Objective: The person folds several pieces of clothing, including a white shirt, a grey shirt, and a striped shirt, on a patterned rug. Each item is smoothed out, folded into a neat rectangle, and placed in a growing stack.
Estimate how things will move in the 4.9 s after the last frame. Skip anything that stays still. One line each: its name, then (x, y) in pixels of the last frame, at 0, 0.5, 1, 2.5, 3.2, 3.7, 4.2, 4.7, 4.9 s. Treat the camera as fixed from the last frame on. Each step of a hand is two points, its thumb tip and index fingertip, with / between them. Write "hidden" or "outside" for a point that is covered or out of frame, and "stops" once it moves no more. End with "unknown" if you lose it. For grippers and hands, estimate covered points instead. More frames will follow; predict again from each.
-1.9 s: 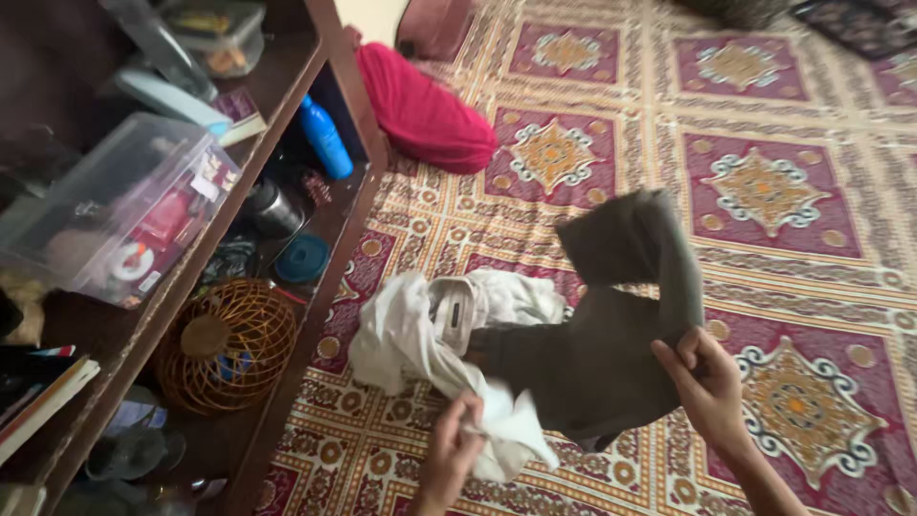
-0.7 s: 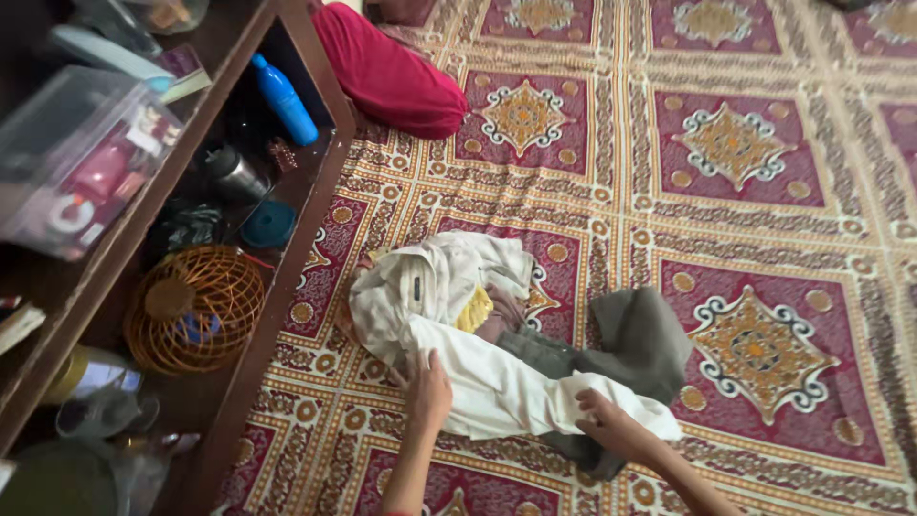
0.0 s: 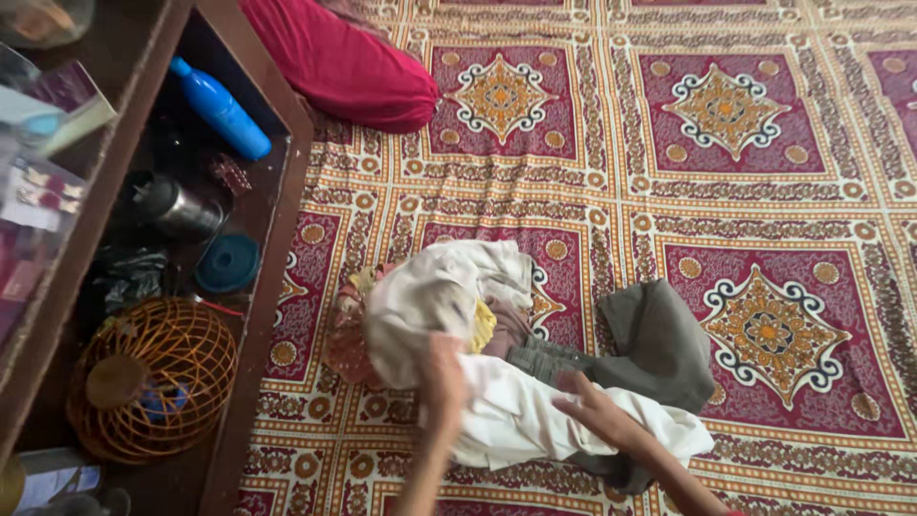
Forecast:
striped collared shirt: (437, 301) (582, 335) (703, 470) outside outside outside outside outside outside
left hand: (451, 346)/(454, 345) (556, 401)/(535, 368) (686, 436)/(672, 427) (777, 458)/(795, 426) outside/(902, 387) outside (909, 437)/(898, 434) outside/(888, 284) (860, 401)/(827, 392)
right hand: (558, 399)/(559, 378) (635, 305)/(620, 289) (844, 405)/(808, 401) outside outside outside outside outside outside

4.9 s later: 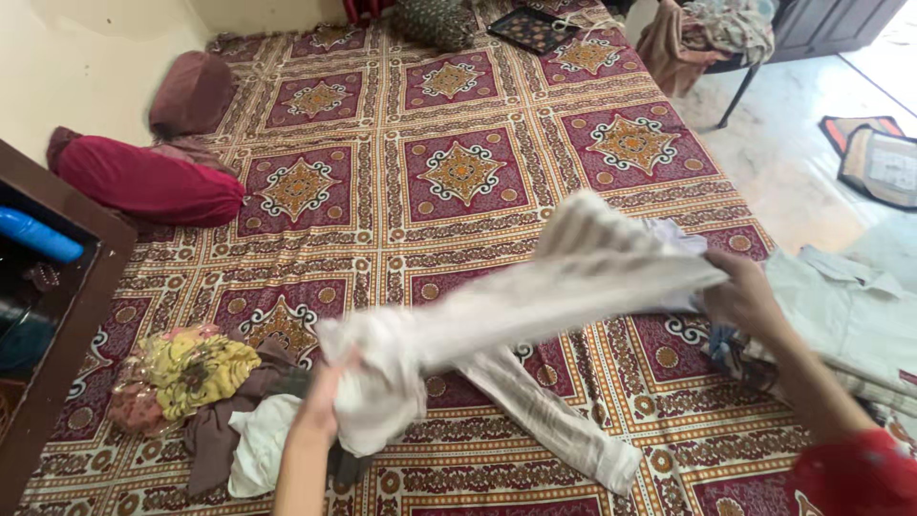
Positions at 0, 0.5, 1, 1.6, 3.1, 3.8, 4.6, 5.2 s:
striped collared shirt: (502, 315) (563, 393) (512, 232) (524, 373) (551, 338) (531, 341) (527, 335) (528, 346)
left hand: (353, 355)/(361, 355) (428, 363)/(433, 368) (370, 296)/(357, 280) (418, 403)/(425, 401) (439, 394)/(436, 407) (370, 371)/(364, 380) (458, 385)/(460, 383) (401, 417)/(366, 409)
right hand: (705, 292)/(694, 262) (662, 297)/(652, 287) (692, 242)/(688, 218) (655, 336)/(638, 325) (672, 369)/(671, 341) (470, 456)/(484, 443) (466, 412)/(464, 421) (468, 450)/(459, 445)

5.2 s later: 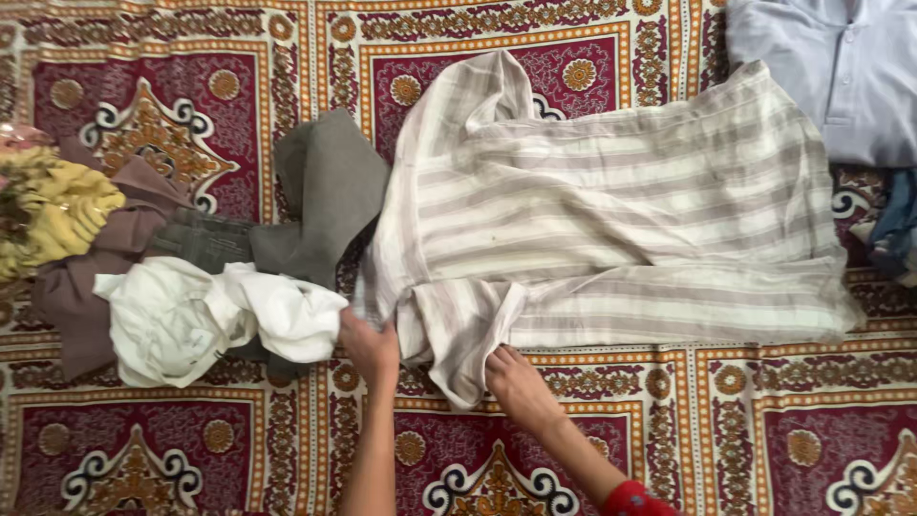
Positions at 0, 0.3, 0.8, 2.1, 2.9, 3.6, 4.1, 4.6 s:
striped collared shirt: (602, 222) (610, 226) (610, 223) (623, 207) (619, 218) (610, 214) (593, 235) (600, 299)
left hand: (395, 314)/(343, 304) (382, 309)/(366, 329) (405, 317)/(383, 286) (564, 281)/(568, 253) (635, 280)/(606, 226) (478, 320)/(515, 281) (460, 354)/(492, 327) (486, 393)/(478, 398)
right hand: (495, 376)/(482, 367) (499, 361)/(494, 357) (544, 380)/(540, 380) (716, 263)/(719, 255) (863, 260)/(863, 242) (813, 301)/(802, 237) (835, 319)/(796, 278) (852, 396)/(828, 346)

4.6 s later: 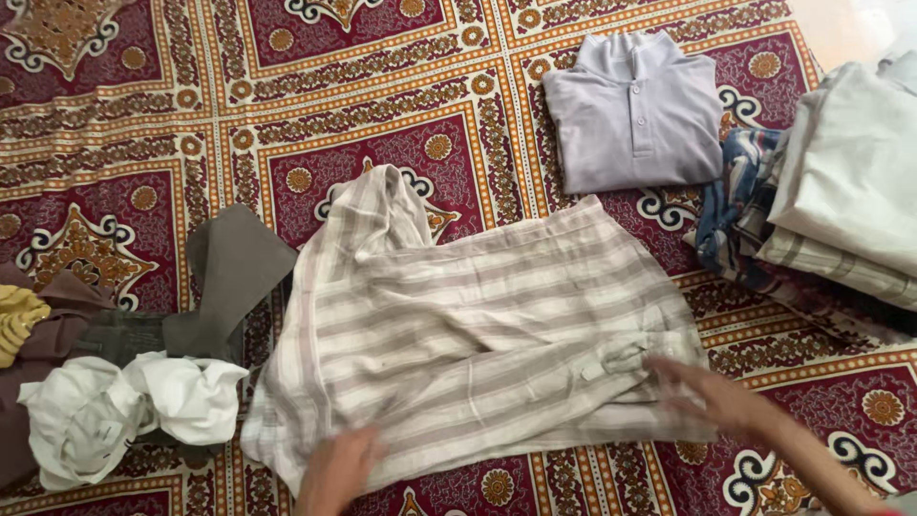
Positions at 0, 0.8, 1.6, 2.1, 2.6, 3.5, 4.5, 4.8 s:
striped collared shirt: (473, 344) (469, 347) (472, 375) (467, 369) (469, 366) (466, 391) (448, 379) (470, 377)
left hand: (367, 449)/(362, 457) (377, 264)/(380, 256) (380, 411)/(394, 366) (310, 369)/(330, 362) (312, 341)/(335, 344) (296, 367)/(299, 357) (310, 372)/(266, 353) (411, 407)/(377, 371)
right hand: (659, 396)/(642, 356) (593, 193)/(582, 185) (640, 349)/(627, 322) (434, 268)/(407, 244) (367, 373)/(358, 369) (375, 426)/(331, 402) (590, 389)/(540, 353) (611, 401)/(597, 349)

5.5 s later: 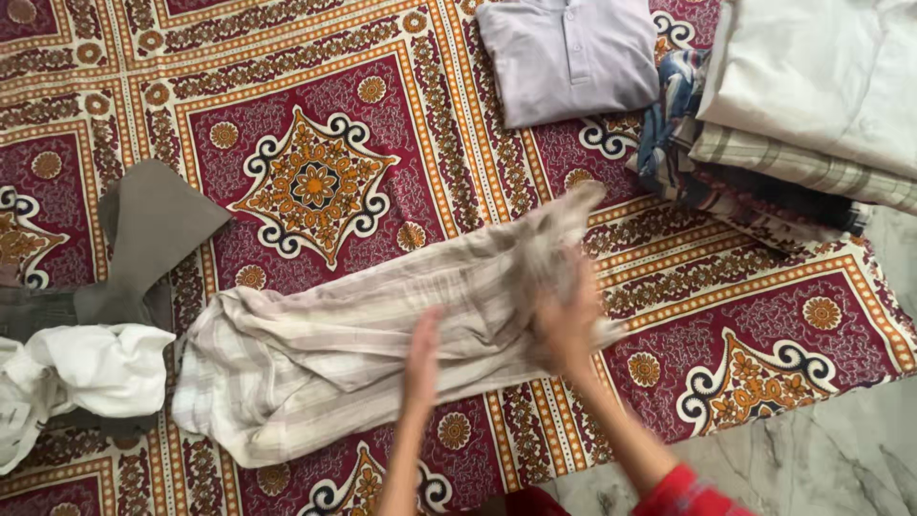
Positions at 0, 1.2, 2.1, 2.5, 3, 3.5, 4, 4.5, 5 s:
striped collared shirt: (401, 337) (401, 316) (382, 322) (404, 350) (400, 344) (413, 387) (530, 274) (561, 53) (561, 53)
left hand: (436, 326)/(440, 301) (337, 334)/(364, 317) (262, 417)/(305, 378) (252, 435)/(290, 414) (291, 376)/(303, 382) (295, 419)/(323, 401) (423, 287)/(437, 286) (468, 89)/(437, 93) (353, 341)/(361, 345)
right hand: (540, 285)/(569, 247) (409, 371)/(427, 315) (334, 471)/(293, 438) (410, 436)/(435, 390) (389, 371)/(440, 341) (398, 452)/(416, 414) (642, 269)/(603, 282) outside (672, 203)/(677, 135)

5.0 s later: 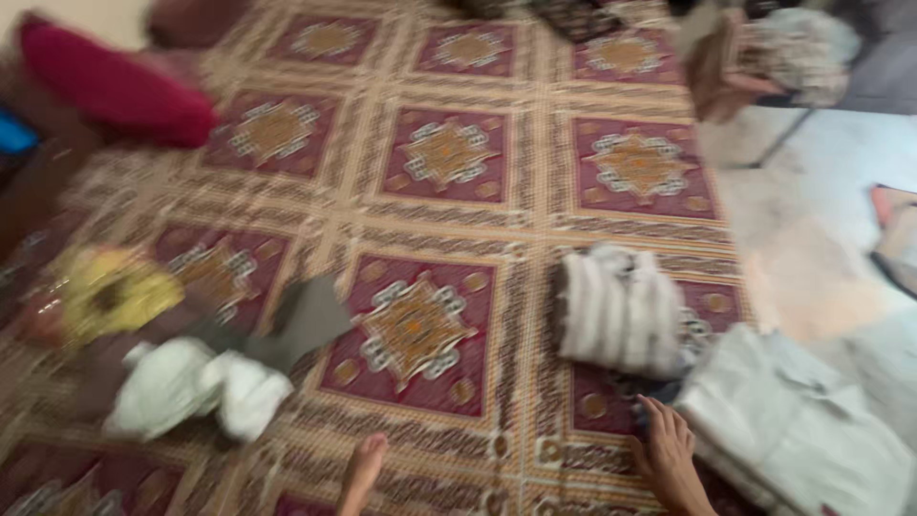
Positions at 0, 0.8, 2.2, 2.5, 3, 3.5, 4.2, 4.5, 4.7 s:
grey-green trousers: (279, 337) (279, 337) (279, 337) (279, 337) (279, 337) (277, 333) (41, 254) outside (75, 295)
white shirt: (193, 390) (193, 390) (203, 365) (241, 336) (326, 367) (366, 365) (342, 393) (319, 399) (297, 395)
left hand: (389, 431)/(390, 437) outside (144, 401)/(140, 373) (190, 381)/(198, 373) (218, 368)/(227, 366) (212, 352)/(215, 361) outside outside (86, 318)/(99, 291)
right hand: (632, 440)/(644, 398) (335, 483)/(333, 437) (204, 351)/(196, 343) (246, 295)/(249, 293) (241, 371)/(251, 361) (275, 384)/(284, 352) (257, 376)/(255, 371) (219, 372)/(215, 364) (200, 377)/(200, 364)

